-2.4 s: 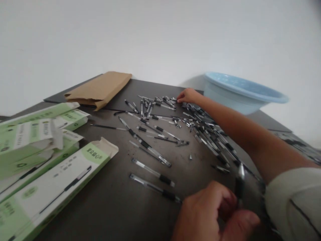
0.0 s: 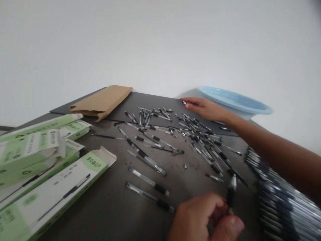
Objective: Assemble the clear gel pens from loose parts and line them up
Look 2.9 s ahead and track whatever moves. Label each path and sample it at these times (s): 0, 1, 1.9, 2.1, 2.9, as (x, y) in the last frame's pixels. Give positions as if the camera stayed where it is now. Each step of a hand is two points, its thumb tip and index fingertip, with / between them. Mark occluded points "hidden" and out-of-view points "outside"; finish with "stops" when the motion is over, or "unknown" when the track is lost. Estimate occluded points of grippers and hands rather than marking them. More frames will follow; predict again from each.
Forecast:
clear gel pen with black grip: (231, 199) outside outside outside (255, 234)
clear pen cap with black clip: (185, 102) outside (315, 229) (299, 225) (284, 221)
left hand: (240, 227)/(235, 225) outside outside outside (246, 237)/outside
right hand: (186, 106)/(179, 101) outside (312, 240)/outside (301, 225)/(316, 229) (303, 236)/(313, 235)

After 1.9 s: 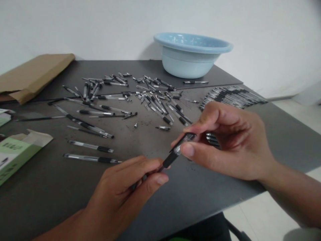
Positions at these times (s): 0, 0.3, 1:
clear gel pen with black grip: (163, 166) (159, 165) (157, 161)
clear pen cap with black clip: (183, 143) (177, 144) (174, 145)
left hand: (163, 173)/(164, 180) (162, 170)/(166, 171) (157, 165)/(157, 181)
right hand: (177, 152)/(195, 140) (179, 143)/(188, 142) (178, 151)/(192, 148)

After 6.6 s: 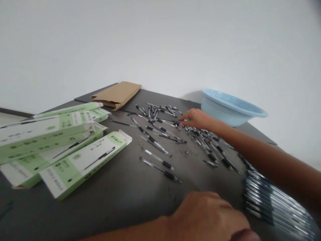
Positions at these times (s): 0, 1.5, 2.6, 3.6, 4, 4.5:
clear pen barrel with black grip: (172, 123) (188, 124) (244, 187) (219, 169) (227, 177) (231, 173)
left hand: outside/(242, 240) (206, 165)/(215, 180) (244, 202)/(245, 200) (220, 168)/(230, 179) (231, 179)/(237, 190) (233, 184)/(241, 194)
right hand: (181, 124)/(179, 123) (199, 132)/(197, 130) (196, 130)/(192, 132) (171, 137)/(169, 134) (171, 137)/(169, 136) (172, 137)/(170, 138)

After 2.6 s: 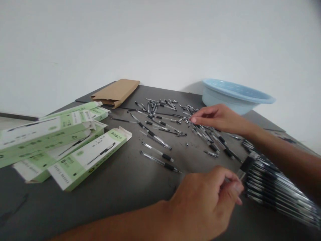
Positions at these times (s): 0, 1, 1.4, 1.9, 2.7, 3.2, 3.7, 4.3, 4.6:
clear pen barrel with black grip: (241, 174) (217, 159) (225, 165) (229, 162) (234, 171) (233, 191) (229, 189) (230, 188) (231, 187)
thin black ink refill: (167, 131) (167, 131) (167, 131) (160, 129) (258, 139) outside outside outside outside
left hand: (241, 188)/(242, 187) (217, 157)/(228, 167) (228, 167)/(235, 178) (230, 171)/(240, 181) (236, 180)/(239, 189) (232, 192)/(245, 198) (227, 191)/(242, 197) stops
right hand: (193, 121)/(190, 123) (170, 130)/(168, 128) (170, 130)/(168, 129) (171, 130)/(169, 131) (248, 137)/(238, 135) outside outside outside (298, 158)/(298, 178)

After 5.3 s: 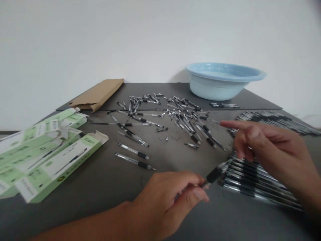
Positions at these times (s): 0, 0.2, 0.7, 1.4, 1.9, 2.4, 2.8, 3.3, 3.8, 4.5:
clear pen barrel with black grip: (204, 184) (204, 183) (215, 190) (214, 189) (210, 180) (206, 182) (201, 176) (196, 167) (196, 168) (201, 182)
small silver pen tip cone: hidden hidden hidden hidden hidden hidden hidden (162, 115) (173, 108) (233, 149)
left hand: (200, 192)/(206, 198) (201, 193)/(207, 197) (218, 217)/(213, 192) (222, 211)/(216, 182) (209, 204)/(208, 186) (205, 200)/(205, 187) (200, 191)/(201, 183) (196, 182)/(196, 172) (195, 180)/(195, 178) (200, 189)/(203, 193)
right hand: (241, 133)/(220, 128) (216, 140)/(209, 133) (178, 140)/(174, 135) (139, 122)/(140, 122) (137, 121)/(140, 120) (169, 121)/(172, 121) (173, 119)/(174, 119) (165, 116)/(164, 115) (173, 113)/(174, 114) (234, 147)/(228, 144)

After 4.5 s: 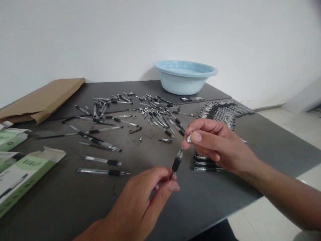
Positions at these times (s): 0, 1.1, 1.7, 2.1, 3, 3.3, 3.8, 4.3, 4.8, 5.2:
clear pen barrel with black grip: (173, 175) (173, 176) (173, 177) (171, 172) (169, 170) (170, 174) stops
small silver pen tip cone: (189, 139) (184, 149) (184, 153) (177, 148) (175, 145) (174, 147) (176, 146) (176, 149) stops
left hand: (172, 182)/(176, 184) (172, 184)/(176, 188) (171, 184)/(178, 191) (170, 180)/(176, 184) (171, 177)/(176, 185) (171, 181)/(180, 192) (171, 179)/(178, 193) (171, 179)/(178, 197) stops
right hand: (189, 137)/(186, 135) (182, 154)/(180, 147) (176, 161)/(182, 156) (182, 153)/(166, 142) (183, 141)/(158, 148) (173, 155)/(165, 153) (175, 152)/(165, 150) (176, 156)/(166, 150) (174, 154)/(165, 149) (176, 155)/(168, 150)

